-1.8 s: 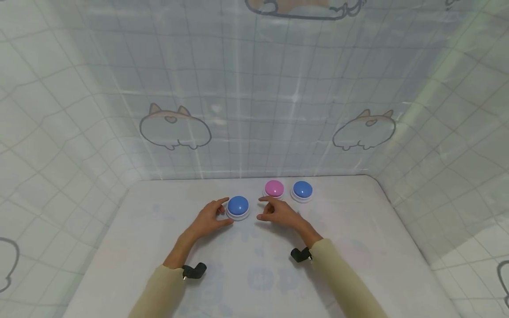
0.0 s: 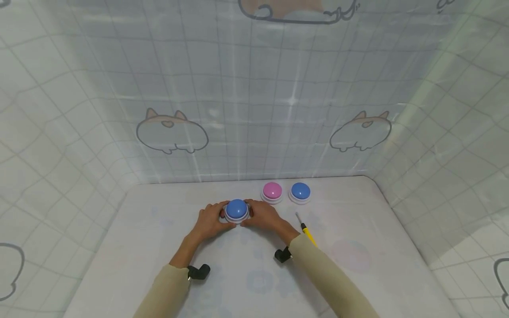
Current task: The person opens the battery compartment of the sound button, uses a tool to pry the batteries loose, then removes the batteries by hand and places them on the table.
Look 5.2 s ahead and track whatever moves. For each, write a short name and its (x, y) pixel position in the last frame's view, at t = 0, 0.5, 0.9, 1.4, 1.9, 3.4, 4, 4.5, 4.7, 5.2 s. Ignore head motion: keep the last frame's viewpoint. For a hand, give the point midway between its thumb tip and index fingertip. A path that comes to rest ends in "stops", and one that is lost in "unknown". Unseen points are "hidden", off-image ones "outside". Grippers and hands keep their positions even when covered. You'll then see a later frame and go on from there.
blue sound button with white base: (236, 211) (241, 212) (248, 216) (257, 221) (260, 215) (260, 212) (260, 212) stops
left hand: (225, 216) (229, 216) (237, 220) (245, 226) (246, 220) (242, 214) (243, 213) (243, 213) (245, 215) (248, 219)
right hand: (233, 215) (237, 216) (245, 220) (255, 225) (259, 223) (265, 214) stops

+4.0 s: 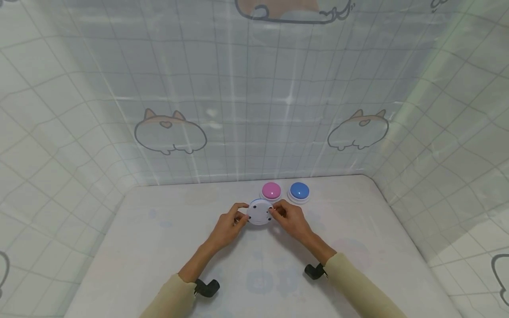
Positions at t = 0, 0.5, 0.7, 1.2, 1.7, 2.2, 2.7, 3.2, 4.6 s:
left hand: (242, 213) (242, 212) (244, 215) (247, 219) (248, 222) stops
right hand: (264, 212) (263, 211) (262, 210) (262, 213) (262, 218) (262, 219) (262, 218) (259, 221) (255, 224)

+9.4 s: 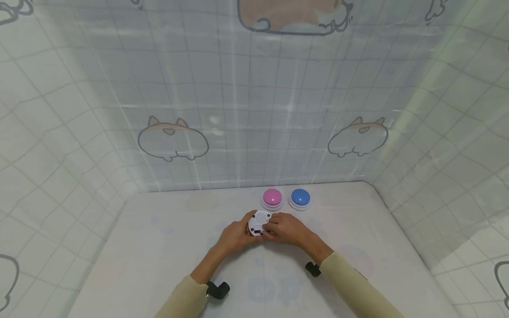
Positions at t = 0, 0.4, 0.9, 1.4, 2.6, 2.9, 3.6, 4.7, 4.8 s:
white battery cover: (259, 227) (260, 226) (263, 226) (267, 225) (310, 222) (313, 222) stops
right hand: (256, 234) (257, 233) (258, 232) (264, 230) (303, 224) (307, 224) (313, 227) (303, 247) (302, 249)

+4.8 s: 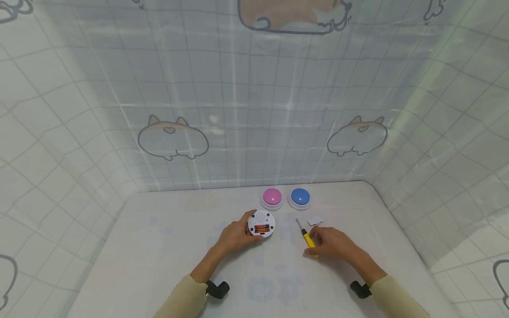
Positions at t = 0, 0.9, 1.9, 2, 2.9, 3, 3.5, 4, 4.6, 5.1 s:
yellow-handled screwdriver: (308, 238) (306, 238) (301, 225) (299, 224) (291, 227) (291, 227) (290, 226) (287, 224) stops
right hand: (302, 248) (306, 247) (299, 230) (298, 229) (288, 232) (287, 232) (287, 231) (283, 228) (278, 225) (280, 226)

